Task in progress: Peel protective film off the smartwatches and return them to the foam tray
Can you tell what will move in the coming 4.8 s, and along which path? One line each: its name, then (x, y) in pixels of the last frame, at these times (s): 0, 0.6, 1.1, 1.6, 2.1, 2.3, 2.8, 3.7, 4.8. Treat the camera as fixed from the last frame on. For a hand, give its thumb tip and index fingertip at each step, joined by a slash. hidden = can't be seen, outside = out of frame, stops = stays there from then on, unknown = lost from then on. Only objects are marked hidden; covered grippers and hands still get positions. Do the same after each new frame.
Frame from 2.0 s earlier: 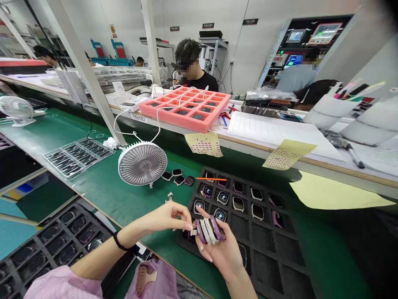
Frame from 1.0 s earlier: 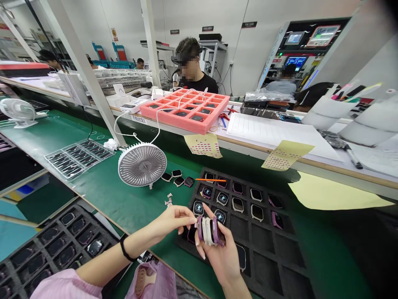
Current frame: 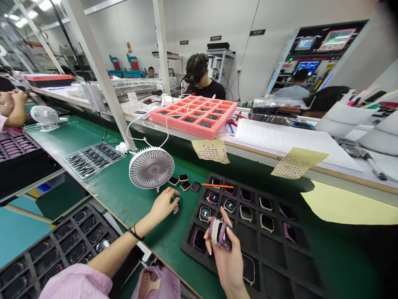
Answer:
stack of purple and white smartwatches: (220, 233) (226, 234) (238, 239) (240, 243) (238, 243) (236, 243) (242, 246) (242, 255) (240, 251)
left hand: (178, 198)/(179, 197) (191, 197)/(196, 194) (228, 224)/(234, 220) (232, 228)/(242, 226) (235, 232)/(231, 228) (232, 230)/(231, 230) (234, 238)/(240, 236) (228, 235)/(235, 235) (224, 242)/(239, 238)
right hand: (226, 225)/(224, 209) (234, 228)/(234, 209) (245, 241)/(255, 225) (243, 244)/(256, 231) (240, 245)/(252, 229) (238, 249)/(250, 230) (241, 250)/(255, 233) (247, 266)/(256, 241) (241, 257)/(253, 236)

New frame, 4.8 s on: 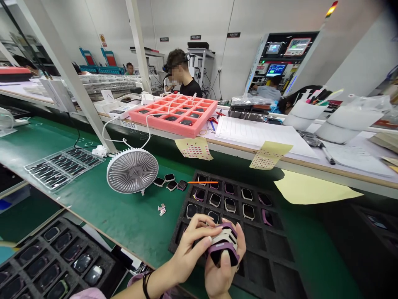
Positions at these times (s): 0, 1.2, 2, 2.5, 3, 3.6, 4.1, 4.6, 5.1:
stack of purple and white smartwatches: (224, 244) (199, 233) (199, 243) (199, 241) (198, 242) (198, 242) (199, 248) (198, 255) (192, 254)
left hand: (208, 239)/(222, 233) (174, 212)/(179, 210) (192, 249)/(197, 251) (191, 245)/(197, 249) (191, 244)/(196, 246) (190, 247)/(198, 251) (188, 262)/(192, 265) (188, 267)/(192, 267) (185, 264)/(175, 250)
right hand: (225, 250)/(236, 228) (204, 220)/(190, 212) (200, 228)/(192, 240) (199, 227)/(190, 240) (198, 226)/(189, 239) (197, 227)/(190, 237) (195, 235)/(184, 247) (193, 238)/(185, 260) (187, 246)/(180, 231)

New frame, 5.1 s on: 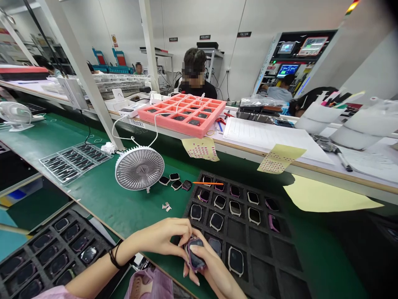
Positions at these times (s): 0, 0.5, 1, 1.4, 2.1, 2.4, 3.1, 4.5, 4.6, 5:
stack of purple and white smartwatches: (196, 253) (195, 246) (200, 238) (209, 231) (219, 233) (218, 233) (220, 234) (222, 243) stops
left hand: (190, 263)/(180, 248) (169, 206)/(167, 202) (165, 207)/(165, 210) (192, 219)/(194, 219) (209, 225)/(214, 227) (211, 230)/(219, 225) (211, 225)/(220, 222) (210, 236)/(216, 236) stops
right hand: (191, 245)/(184, 229) (196, 235)/(190, 219) (202, 228)/(196, 213) (212, 224)/(213, 205) (219, 232)/(226, 210) (219, 232)/(225, 212) (222, 228)/(226, 212) (223, 250)/(230, 225) (223, 249)/(230, 224) (221, 246)/(229, 224)

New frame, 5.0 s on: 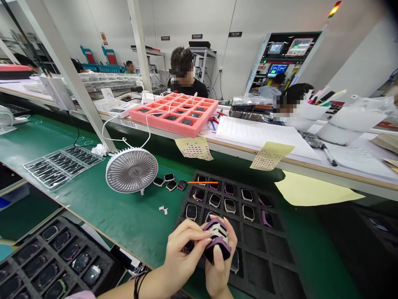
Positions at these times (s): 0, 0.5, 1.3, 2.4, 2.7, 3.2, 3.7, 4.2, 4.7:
stack of purple and white smartwatches: (217, 240) (219, 236) (222, 243) (237, 217) (227, 210) (228, 217) (233, 224) (232, 224) (244, 215)
left hand: (205, 237)/(211, 238) (208, 243)/(217, 233) (209, 257)/(220, 240) (225, 224)/(243, 209) (226, 217)/(231, 204) (225, 219)/(237, 209) (239, 241)/(241, 216) (239, 242)/(241, 219) (232, 217)/(225, 200)
right hand: (216, 245)/(223, 223) (217, 239)/(224, 220) (224, 249)/(228, 226) (229, 217)/(236, 195) (230, 212)/(229, 195) (231, 215)/(231, 195) (236, 225)/(227, 212) (229, 225)/(225, 212) (239, 212)/(236, 203)

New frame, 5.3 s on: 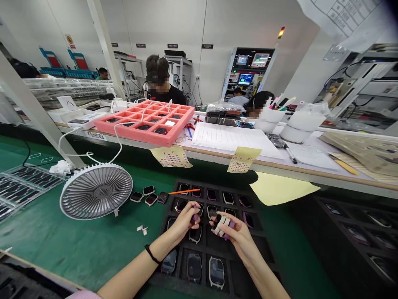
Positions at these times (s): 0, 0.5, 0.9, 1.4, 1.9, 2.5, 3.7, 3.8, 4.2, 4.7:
right hand: (220, 224)/(218, 213) (217, 227)/(215, 215) (216, 228)/(214, 215) stops

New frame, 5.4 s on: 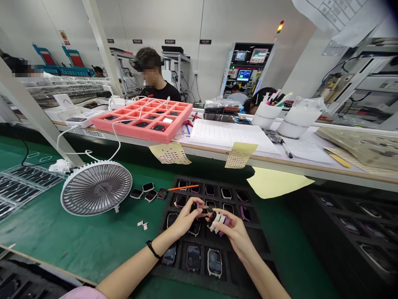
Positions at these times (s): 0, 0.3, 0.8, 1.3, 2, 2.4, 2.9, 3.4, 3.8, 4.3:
stack of purple and white smartwatches: (220, 223) (229, 218) (242, 232) (238, 230) hidden hidden hidden hidden hidden hidden
purple smartwatch: (197, 209) (203, 218) hidden hidden (215, 231) stops
white smartwatch: hidden hidden hidden hidden (217, 264) (220, 266) (192, 261) (199, 263) (188, 253) (169, 254)
left hand: (203, 208)/(202, 204) (208, 220)/(211, 214) (234, 244)/(239, 214) (243, 247)/(242, 223) (216, 275)/(219, 257) (217, 275)/(230, 258) (187, 270)/(199, 250) (196, 276)/(208, 241) (187, 270)/(194, 242) (165, 271)/(174, 249)
right hand: (214, 223)/(212, 210) (222, 219)/(223, 204) (238, 235)/(233, 217) (263, 221)/(255, 208) (254, 223)/(252, 216) (247, 219)/(242, 206) (246, 218)/(242, 205) (246, 219)/(246, 205) (244, 220)/(245, 207) (243, 221)/(241, 208)

